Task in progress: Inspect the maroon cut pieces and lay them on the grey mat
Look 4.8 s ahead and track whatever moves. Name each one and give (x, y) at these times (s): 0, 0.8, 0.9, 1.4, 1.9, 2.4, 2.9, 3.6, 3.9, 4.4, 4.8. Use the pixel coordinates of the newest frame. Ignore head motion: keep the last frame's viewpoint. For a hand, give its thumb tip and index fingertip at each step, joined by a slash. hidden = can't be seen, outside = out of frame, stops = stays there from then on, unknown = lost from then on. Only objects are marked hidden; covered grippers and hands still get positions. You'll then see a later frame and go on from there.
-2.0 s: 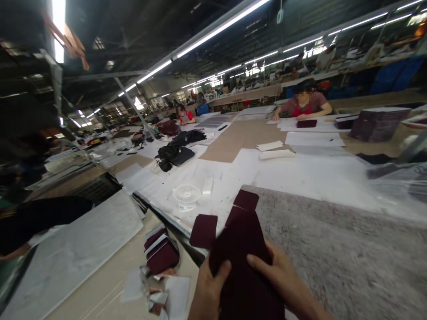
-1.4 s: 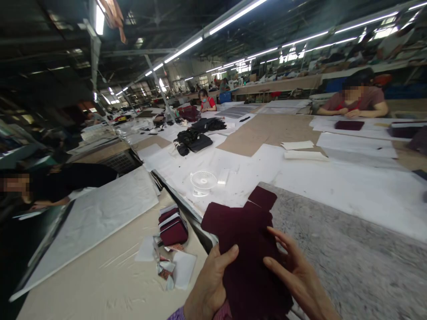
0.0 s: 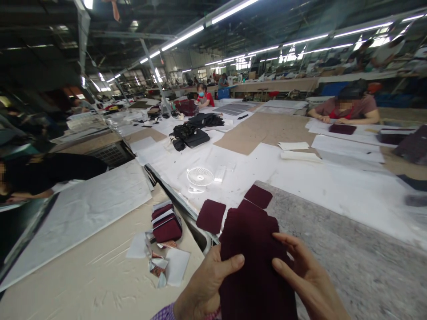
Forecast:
stack of maroon cut pieces: (255, 267) (255, 265) (255, 265) (252, 265) (250, 262) (249, 260) (244, 253) (246, 255) (242, 256) (242, 255) (246, 255)
left hand: (248, 257)/(252, 238) (247, 256)/(252, 238) (247, 256)/(252, 239) (244, 256)/(247, 239) (244, 252)/(248, 235) (244, 254)/(248, 236) (238, 245)/(241, 232) (240, 253)/(248, 242) (236, 247)/(241, 236) (235, 244)/(240, 235) (238, 251)/(245, 240)
right hand: (274, 253)/(274, 237) (269, 252)/(271, 259) (269, 253)/(273, 262) (270, 250)/(268, 242) (266, 248)/(266, 254) (269, 245)/(269, 234) (261, 243)/(265, 258) (270, 243)/(266, 230) (262, 245)/(260, 249) (261, 242)/(261, 245) (266, 242)/(263, 227)

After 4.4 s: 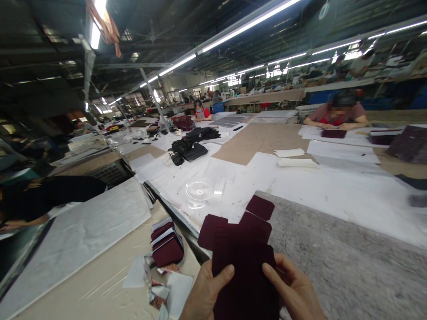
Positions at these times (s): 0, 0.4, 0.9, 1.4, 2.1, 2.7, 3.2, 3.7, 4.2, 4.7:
stack of maroon cut pieces: (244, 277) (249, 277) (249, 279) (242, 276) (243, 282) (269, 275) outside (288, 294) (287, 293) (284, 296)
left hand: (236, 266)/(241, 254) (239, 273)/(247, 260) (238, 276)/(247, 263) (235, 264)/(240, 252) (236, 267)/(240, 258) (258, 264)/(257, 254) (289, 316)/(281, 310) (262, 290)/(265, 297) (264, 292)/(267, 302) (266, 296)/(269, 306)
right hand: (263, 261)/(264, 264) (268, 261)/(265, 243) (268, 263)/(265, 249) (260, 261)/(266, 278) (260, 263)/(265, 272) (279, 259)/(278, 257) (302, 290)/(305, 298) (281, 271)/(282, 269) stops

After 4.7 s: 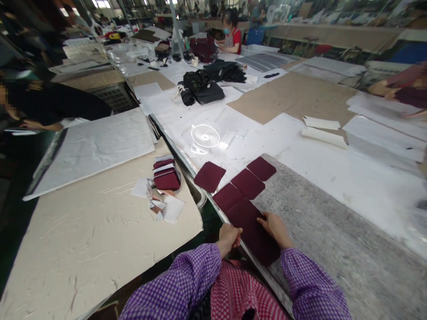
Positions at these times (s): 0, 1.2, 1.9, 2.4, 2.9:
stack of maroon cut pieces: (255, 233) (256, 232) (257, 233) (254, 230) (249, 220)
left hand: (240, 229)/(240, 234) (241, 229)/(240, 238) (242, 229)/(242, 239) (242, 229)/(242, 239) (235, 218)/(237, 215)
right hand: (259, 219)/(263, 218) (260, 218)/(264, 218) (260, 218)/(264, 218) (259, 217)/(260, 212) (242, 216)/(244, 205)

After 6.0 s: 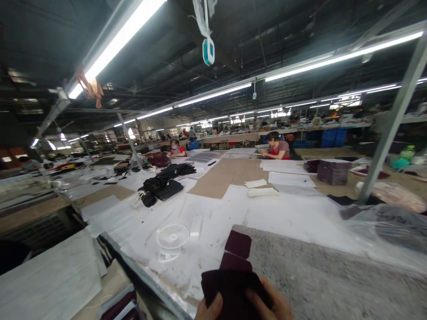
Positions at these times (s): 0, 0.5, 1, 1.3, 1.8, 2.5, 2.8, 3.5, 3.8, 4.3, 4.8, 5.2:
stack of maroon cut pieces: hidden hidden (253, 305) outside outside outside outside outside outside outside outside outside

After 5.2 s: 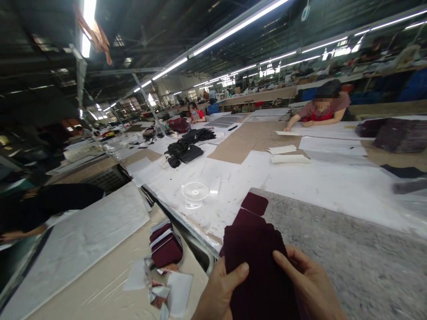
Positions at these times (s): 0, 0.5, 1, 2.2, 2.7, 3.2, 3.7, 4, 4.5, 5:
stack of maroon cut pieces: (258, 274) (258, 274) (298, 273) (307, 309) (306, 307) (310, 310) stops
left hand: (249, 263)/(251, 246) (246, 260)/(248, 245) (277, 262)/(280, 259) (284, 305)/(289, 317) (286, 306)/(291, 319) (286, 296)/(288, 296) (290, 306)/(298, 302) (292, 318)/(301, 309) (280, 316)/outside (284, 304)/(292, 318)
right hand: (273, 251)/(278, 263) (273, 249)/(272, 248) (305, 254)/(305, 259) (299, 278)/(303, 282) (298, 278)/(304, 280) (299, 279)/(303, 277) (297, 277)/(304, 280) stops

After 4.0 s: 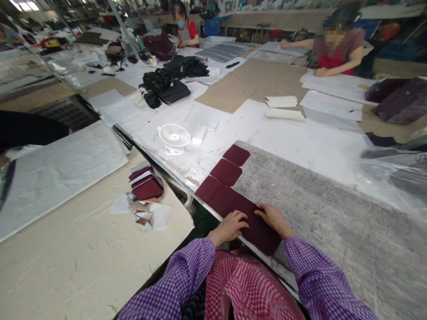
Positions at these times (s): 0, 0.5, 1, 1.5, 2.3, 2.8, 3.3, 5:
left hand: (242, 234)/(250, 229) (234, 232)/(237, 235) (240, 226)/(242, 233) (240, 226)/(242, 234) (241, 226)/(242, 234) (239, 225)/(237, 237) (256, 232)/(260, 214) (164, 195)/(163, 193)
right hand: (256, 211)/(259, 212) (255, 211)/(260, 213) (255, 211)/(260, 213) (255, 211)/(260, 212) (256, 212)/(260, 213) (256, 212)/(260, 212) (258, 210)/(261, 210) (263, 222)/(269, 212)

